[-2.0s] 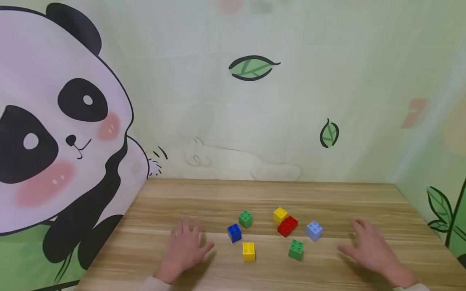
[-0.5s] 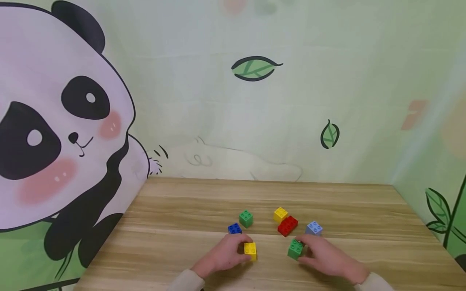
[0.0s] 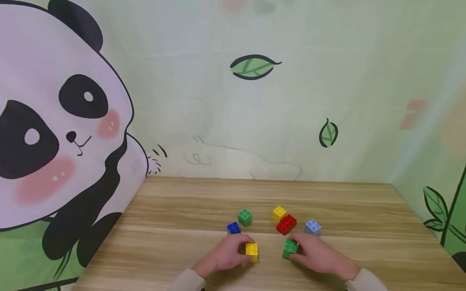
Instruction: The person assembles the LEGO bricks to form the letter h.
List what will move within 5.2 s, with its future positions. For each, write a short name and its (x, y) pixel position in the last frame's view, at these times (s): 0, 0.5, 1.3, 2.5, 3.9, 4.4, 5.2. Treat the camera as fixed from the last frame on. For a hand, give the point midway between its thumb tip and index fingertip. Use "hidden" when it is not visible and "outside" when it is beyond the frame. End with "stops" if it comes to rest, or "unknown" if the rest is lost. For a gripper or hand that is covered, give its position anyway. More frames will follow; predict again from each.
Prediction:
yellow square brick: (252, 251) (253, 253) (253, 255) (256, 261) stops
green square brick: (290, 248) (281, 249) (262, 246) (255, 247) stops
right hand: (280, 239) (273, 239) (256, 237) (250, 238) stops

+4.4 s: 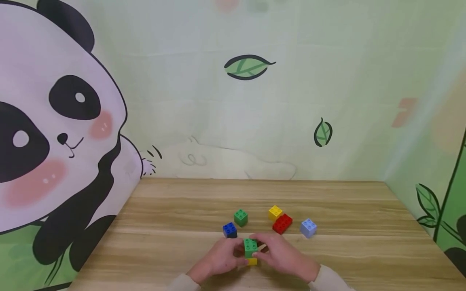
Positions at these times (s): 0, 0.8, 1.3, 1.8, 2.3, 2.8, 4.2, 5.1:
yellow square brick: (253, 261) (254, 262) (244, 262) (211, 250) (195, 236) (192, 233) stops
green square brick: (250, 248) (251, 249) (241, 248) (207, 237) (191, 224) (188, 221) stops
left hand: (246, 248) (248, 248) (239, 249) (209, 238) (194, 223) (191, 216) (229, 220) (233, 226)
right hand: (245, 240) (246, 241) (254, 236) (273, 232) (285, 226) (291, 223) (301, 220) (299, 221)

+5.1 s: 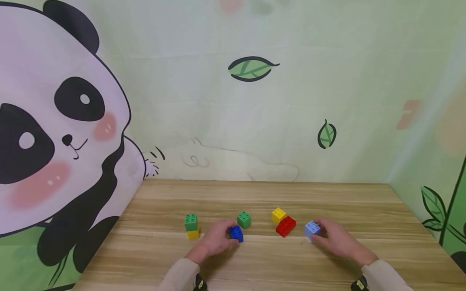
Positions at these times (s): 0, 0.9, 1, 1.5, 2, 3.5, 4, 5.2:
dark blue square brick: (237, 234) (248, 236) (250, 236) (253, 235) (254, 235) (258, 240) stops
light blue square brick: (312, 230) (302, 226) (299, 226) (280, 228) (265, 229) (258, 228) stops
left hand: (236, 228) (248, 230) (248, 230) stops
right hand: (303, 223) (294, 218) (292, 219) (274, 222) (259, 221) (252, 221) stops

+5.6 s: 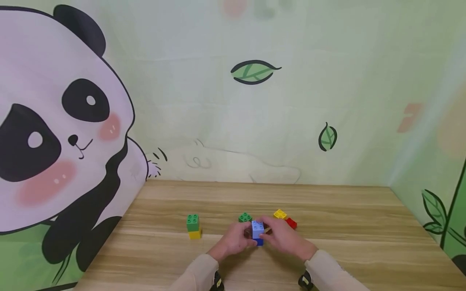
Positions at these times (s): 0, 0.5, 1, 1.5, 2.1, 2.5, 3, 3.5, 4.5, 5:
yellow square brick: (195, 234) (195, 234) (195, 234) (195, 234) (195, 234) (195, 234) (195, 234) (197, 236) (208, 243) (219, 250)
green square brick: (193, 223) (193, 223) (193, 223) (193, 223) (193, 223) (193, 223) (193, 223) (194, 223) (206, 230) (217, 236)
long red brick: (291, 223) (291, 223) (291, 223) (291, 223) (291, 223) (291, 223) (291, 223) (288, 227) (292, 231) (294, 237)
left hand: (253, 231) (253, 230) (252, 230) (240, 227) (219, 215) (204, 212) (197, 213) (197, 214) (209, 222) (219, 228)
right hand: (252, 223) (252, 223) (252, 222) (256, 219) (273, 222) (281, 223) (283, 221) (279, 222) (281, 224) (281, 231)

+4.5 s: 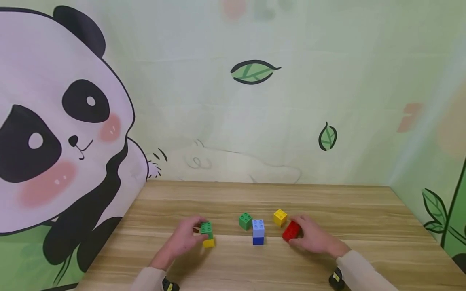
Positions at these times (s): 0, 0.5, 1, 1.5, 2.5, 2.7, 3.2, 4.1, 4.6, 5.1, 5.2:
yellow square brick: (209, 242) (219, 249) (231, 256) (240, 260) (246, 263) stops
green square brick: (207, 230) (218, 236) (230, 242) (239, 246) (243, 250) (243, 251) (247, 255) stops
long red brick: (292, 231) (294, 237) (289, 239) (281, 236) (259, 245) (258, 246) (253, 246) stops
left hand: (209, 222) (220, 228) (230, 234) (239, 238) (246, 241) stops
right hand: (281, 223) (281, 230) (275, 232) (270, 230) (251, 235) (249, 236) (245, 236) stops

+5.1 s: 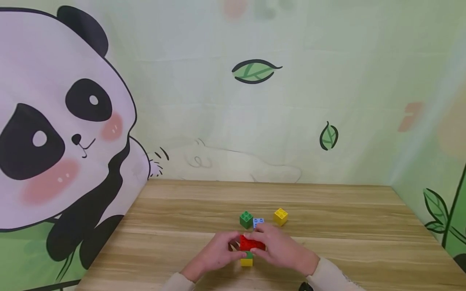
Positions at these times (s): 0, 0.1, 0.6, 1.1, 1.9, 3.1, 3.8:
long red brick: (253, 243) (253, 243) (252, 243) (253, 243) (249, 241) (244, 238) (244, 238)
right hand: (243, 237) (244, 237) (243, 236) (243, 236) (256, 219) stops

